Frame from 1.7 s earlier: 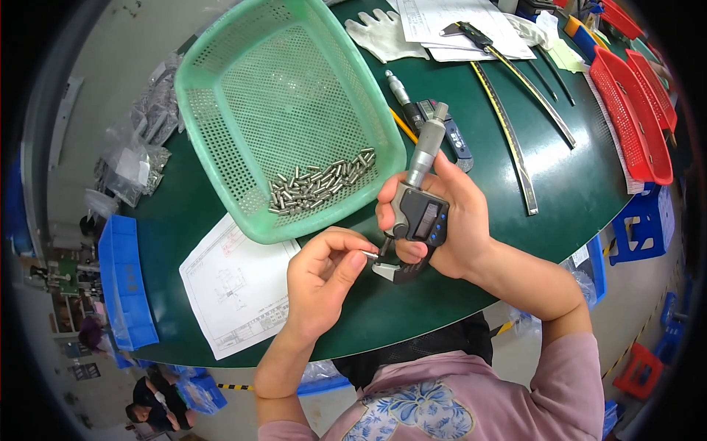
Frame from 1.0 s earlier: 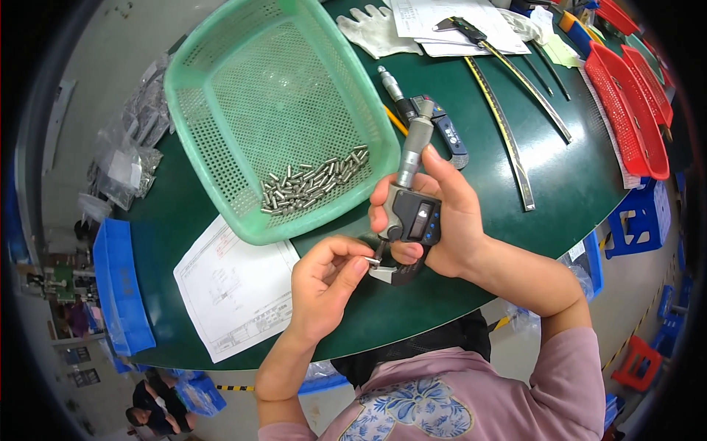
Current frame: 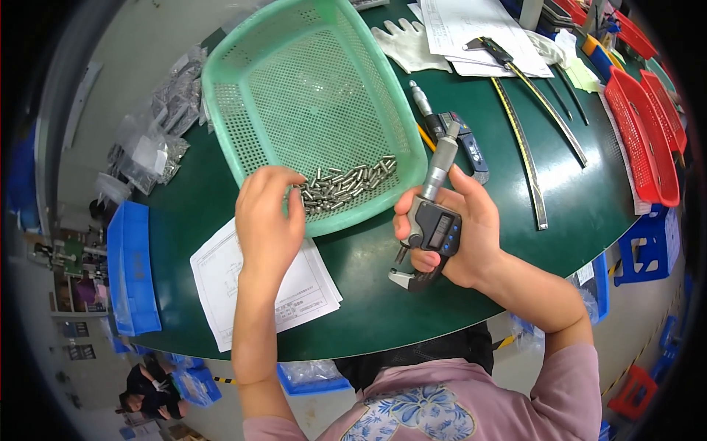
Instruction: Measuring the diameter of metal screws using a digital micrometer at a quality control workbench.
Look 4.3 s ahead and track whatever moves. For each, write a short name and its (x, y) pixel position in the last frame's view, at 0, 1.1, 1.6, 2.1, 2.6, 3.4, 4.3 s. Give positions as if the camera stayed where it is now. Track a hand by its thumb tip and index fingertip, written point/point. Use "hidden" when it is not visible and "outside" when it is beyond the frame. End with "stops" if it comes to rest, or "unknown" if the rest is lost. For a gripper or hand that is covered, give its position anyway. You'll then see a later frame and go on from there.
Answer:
left hand: (295, 190)/(297, 182) (380, 269)/(381, 256) (386, 279)/(387, 265) (384, 276)/(382, 263) (385, 279)/(383, 267) (311, 178)/(311, 169) (373, 218)/(368, 210)
right hand: (457, 164)/(405, 208) (459, 159)/(408, 204) (453, 162)/(403, 214) (447, 164)/(398, 214) (446, 162)/(399, 218) (451, 161)/(400, 213) (468, 158)/(425, 205)

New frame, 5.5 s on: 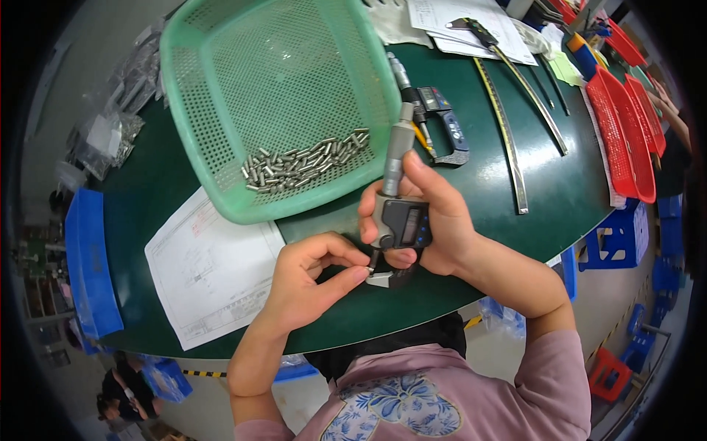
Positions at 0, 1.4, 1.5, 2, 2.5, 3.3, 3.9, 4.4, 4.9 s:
grey and black digital micrometer: (399, 212) (411, 205) (410, 208) (404, 196) (401, 211) (399, 212) (398, 203) (407, 197) hidden
small silver metal screw: hidden hidden hidden (354, 252) (368, 269) (367, 270) (366, 265) hidden hidden
left hand: (363, 274)/(361, 261) (279, 151)/(274, 153) (278, 150)/(274, 154) (349, 259)/(354, 247) (364, 274)/(362, 259) (361, 275)/(359, 262) (358, 266)/(355, 257) (304, 203)/(304, 195) (301, 155)/(303, 148)
right hand: (414, 149)/(369, 209) (432, 140)/(385, 194) (431, 144)/(388, 197) (428, 136)/(374, 189) (418, 152)/(368, 211) (410, 151)/(368, 210) (420, 146)/(370, 198) (432, 141)/(378, 190) unknown

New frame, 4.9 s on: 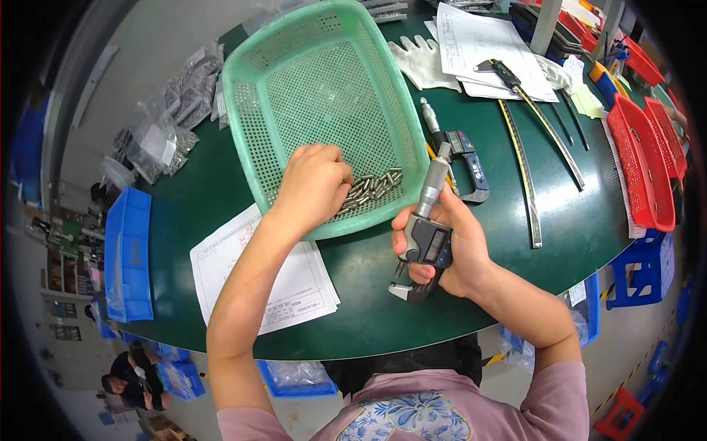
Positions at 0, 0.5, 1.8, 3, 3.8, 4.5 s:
grey and black digital micrometer: hidden hidden (422, 236) (422, 238) (384, 382) (408, 300)
small silver metal screw: hidden hidden (391, 287) (412, 272) (393, 252) (378, 236)
left hand: (343, 186)/(345, 179) (337, 184)/(341, 178) (383, 287)/(381, 280) (405, 278)/(402, 268) (373, 250)/(365, 246) (371, 242)/(374, 235)

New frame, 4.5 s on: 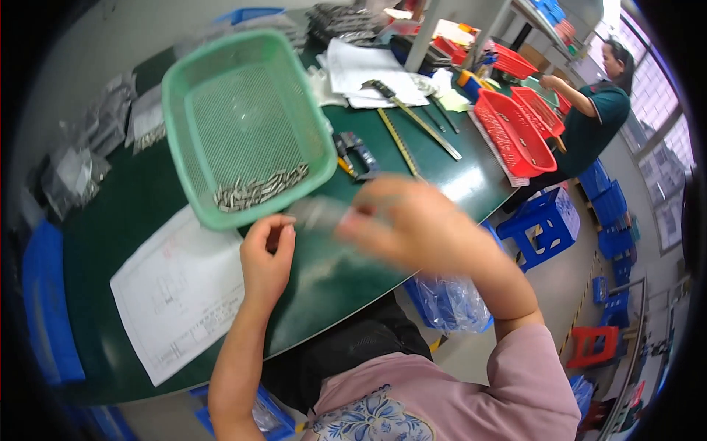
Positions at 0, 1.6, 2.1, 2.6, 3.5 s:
grey and black digital micrometer: (345, 217) (432, 155) stops
small silver metal screw: (294, 223) (346, 229) (346, 250) (346, 269) (313, 281)
left hand: (289, 228)/(290, 223) (339, 234)/(339, 228) (352, 237)/(348, 233) (338, 270)/(336, 261) (305, 277)/(296, 275)
right hand: (354, 239)/(372, 225) (580, 437)/outside unknown

